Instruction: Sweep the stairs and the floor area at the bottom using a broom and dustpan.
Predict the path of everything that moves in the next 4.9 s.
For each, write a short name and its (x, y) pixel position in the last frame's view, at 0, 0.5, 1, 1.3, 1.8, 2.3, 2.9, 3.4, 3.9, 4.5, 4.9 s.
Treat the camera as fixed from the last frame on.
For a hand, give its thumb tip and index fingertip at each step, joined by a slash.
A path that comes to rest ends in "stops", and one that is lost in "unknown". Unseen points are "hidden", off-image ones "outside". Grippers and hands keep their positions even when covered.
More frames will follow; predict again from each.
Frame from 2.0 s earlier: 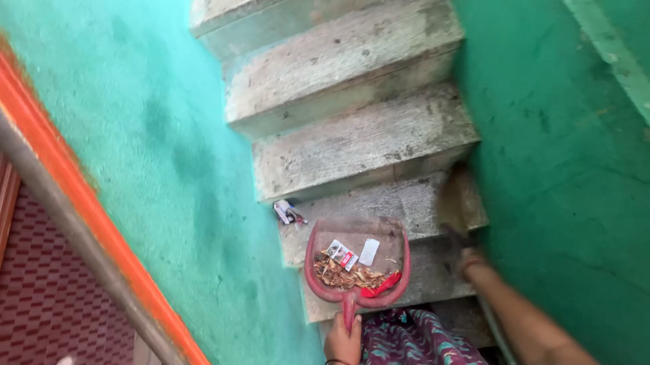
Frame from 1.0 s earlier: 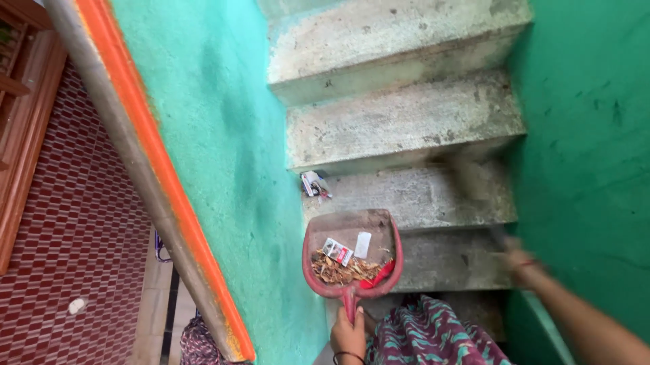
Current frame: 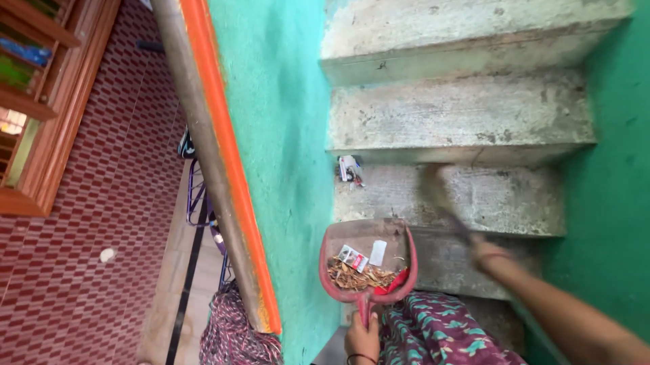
red plastic dustpan: (368, 263) (368, 269) (373, 269) (368, 268) (370, 268) (374, 275) (369, 291) (371, 296) (364, 296) (359, 289) (359, 295)
grass broom with green-tipped handle: (458, 228) (439, 201) (444, 205) (403, 209) (392, 212) (393, 211) (407, 217) (400, 248) (397, 227) (403, 200) (400, 199)
crumpled white and blue packet: (350, 169) (348, 178) hidden hidden hidden hidden (345, 244) stops
left hand: (374, 313)/(363, 315) (373, 321)/(362, 321) (377, 322)/(365, 318) (372, 321)/(361, 322) (376, 323)/(363, 322) (377, 330)/(367, 333) (371, 342)/(362, 343) (374, 348)/(364, 349) (368, 344)/(358, 346) (359, 337)/(349, 341) (364, 344)/(355, 348)
right hand: (473, 245)/(472, 256) (463, 223)/(451, 203) (486, 220)/(457, 204) (433, 216)/(421, 205) (428, 213)/(410, 202) (425, 213)/(404, 202) (444, 217)/(418, 214) (432, 246)/(408, 237) (434, 226)/(413, 218) (424, 215)/(418, 208) (422, 214)/(416, 207)

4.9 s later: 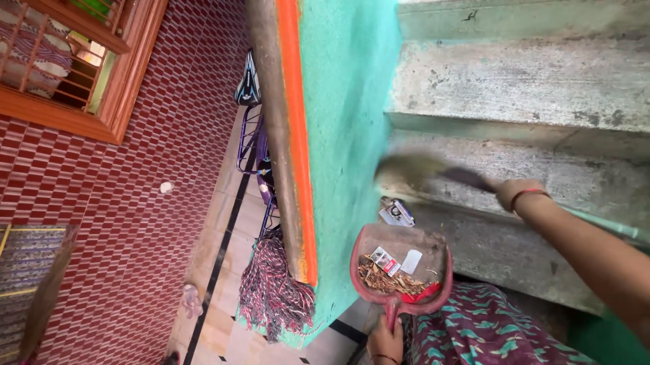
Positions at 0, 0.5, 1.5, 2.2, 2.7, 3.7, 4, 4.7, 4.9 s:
red plastic dustpan: (401, 270) (406, 262) (402, 257) (414, 210) (453, 207) (423, 180) (425, 173) (418, 107) (415, 108)
grass broom with green-tipped handle: (467, 177) (496, 207) (447, 201) (482, 233) (507, 254) (637, 277) (483, 236) (448, 204) (466, 184)
left hand: (399, 319)/(389, 319) (402, 308)/(392, 310) (408, 306)/(396, 305) (418, 270)/(405, 268) (441, 259)/(431, 260) (397, 231)/(387, 231) (395, 222)/(382, 221) (388, 175)/(372, 176) (384, 173)/(369, 174)
right hand: (492, 197)/(484, 189) (522, 233)/(506, 207) (481, 202)/(464, 193) (510, 246)/(508, 233) (541, 270)/(535, 259) (601, 290)/(627, 294) (502, 251)/(510, 254) (464, 229)/(466, 212) (475, 204)/(477, 194)

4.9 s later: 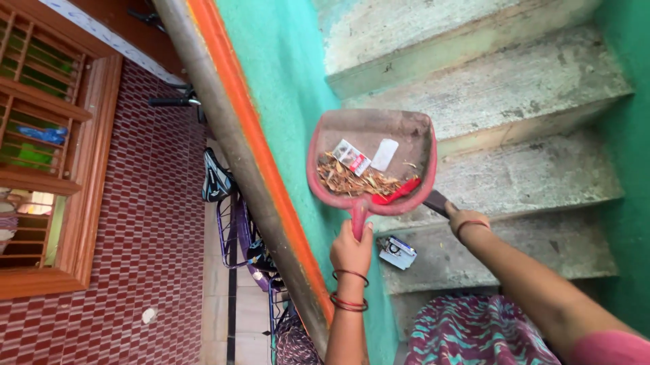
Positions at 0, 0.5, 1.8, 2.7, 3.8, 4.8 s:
red plastic dustpan: (372, 163) (374, 160) (422, 154) (433, 165) (409, 193) (437, 177)
grass broom with green-tipped handle: (437, 203) (491, 220) (515, 234) (533, 238) (549, 257) (509, 291)
left hand: (369, 225)/(357, 230) (377, 220)/(366, 225) (411, 204)/(400, 206) (417, 215)/(409, 217) (390, 252)/(382, 246) (412, 230)/(399, 227)
right hand: (452, 217)/(450, 208) (507, 248)/(502, 232) (535, 260)/(539, 243) (543, 270)/(551, 250) (549, 289)/(564, 272) (515, 324)/(531, 307)

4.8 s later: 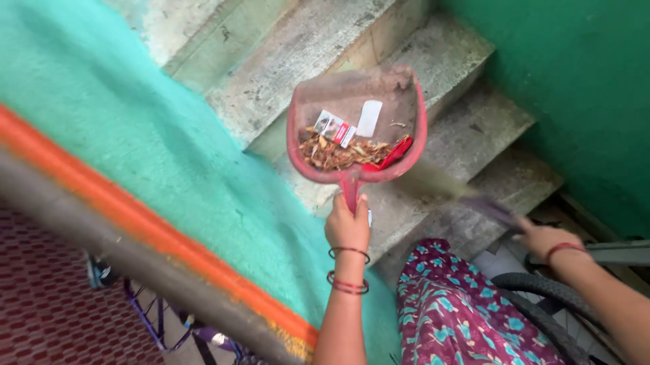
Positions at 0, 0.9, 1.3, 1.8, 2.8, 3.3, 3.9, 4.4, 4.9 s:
red plastic dustpan: (356, 128) (370, 148) (353, 142) (342, 149) (328, 165) (317, 167) (325, 163) stops
grass broom with green-tipped handle: (492, 210) (552, 166) (452, 237) (446, 237) (417, 221) (426, 234) (441, 252) (435, 230) (421, 230)
crumpled white and blue packet: (354, 219) (354, 219) (354, 219) (354, 219) (376, 241) (388, 252) (424, 271) stops
left hand: (364, 197)/(351, 202) (380, 217)/(367, 220) (367, 210)/(354, 216) (362, 214)/(351, 219) (350, 226)/(342, 235) (343, 223)/(339, 234) (351, 218)/(348, 231) (351, 218)/(347, 230) (350, 215)/(345, 227)
right hand: (517, 237)/(518, 212) (542, 191)/(561, 182) (474, 253)/(478, 239) (470, 253)/(457, 230) (447, 218)/(429, 214) (456, 228)/(434, 222) (472, 258)/(445, 246) (468, 240)/(449, 225) (452, 242)/(437, 226)

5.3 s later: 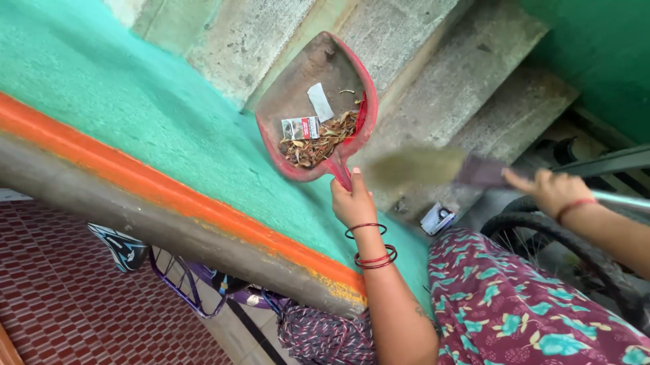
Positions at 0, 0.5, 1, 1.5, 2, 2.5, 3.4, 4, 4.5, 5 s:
red plastic dustpan: (318, 111) (319, 104) (314, 106) (318, 111) (320, 109) (317, 108) (333, 105) (377, 121) (415, 115) (405, 88)
grass broom with green-tipped handle: (481, 172) (475, 200) (461, 197) (561, 72) (476, 141) (477, 140) (571, 150) (506, 169) (542, 150) (617, 100)
left hand: (356, 167)/(353, 183) (356, 162)/(352, 177) (352, 166)/(347, 180) (354, 170)/(349, 184) (352, 164)/(348, 179) (352, 163)/(347, 176) (366, 159)/(359, 172) (387, 179)/(377, 179) (410, 175)/(393, 176) (410, 157)/(393, 162)
right hand: (539, 189)/(502, 175) (521, 206)/(492, 193) (498, 202)/(472, 191) (569, 131)/(593, 78) (531, 167)/(540, 163) (519, 166)/(532, 162) outside (576, 186)/(569, 179) (547, 179)/(546, 179) (618, 146)/(623, 136)

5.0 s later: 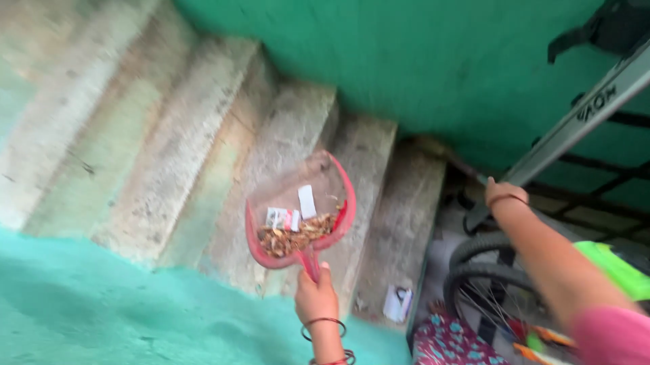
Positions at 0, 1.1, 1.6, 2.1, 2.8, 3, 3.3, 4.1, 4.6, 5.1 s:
red plastic dustpan: (301, 213) (298, 207) (298, 211) (315, 241) (353, 248) (348, 249) (343, 247) (346, 244) (355, 246) (357, 247)
grass broom with green-tipped handle: (467, 168) (428, 314) (383, 320) (392, 323) (405, 315) (402, 339) (445, 341) (415, 332) (416, 332) (443, 287)
crumpled white and blue packet: (397, 303) (403, 333) (414, 342) stops
left hand: (327, 269)/(316, 278) (320, 263)/(310, 271) (316, 265)/(302, 273) (333, 303)/(319, 306) (369, 311)/(354, 317) (365, 311)/(354, 320) (360, 303)/(350, 311) (360, 305)/(345, 311) (365, 310)/(349, 316) (368, 311)/(351, 317)
right hand: (489, 199)/(488, 190) (491, 328)/(465, 313) (430, 312)/(418, 304) (431, 319)/(422, 311) (457, 319)/(442, 309) (434, 329)/(432, 325) (497, 339)/(480, 328) (450, 330)/(448, 323) (445, 337)/(450, 333) (479, 306)/(484, 307)

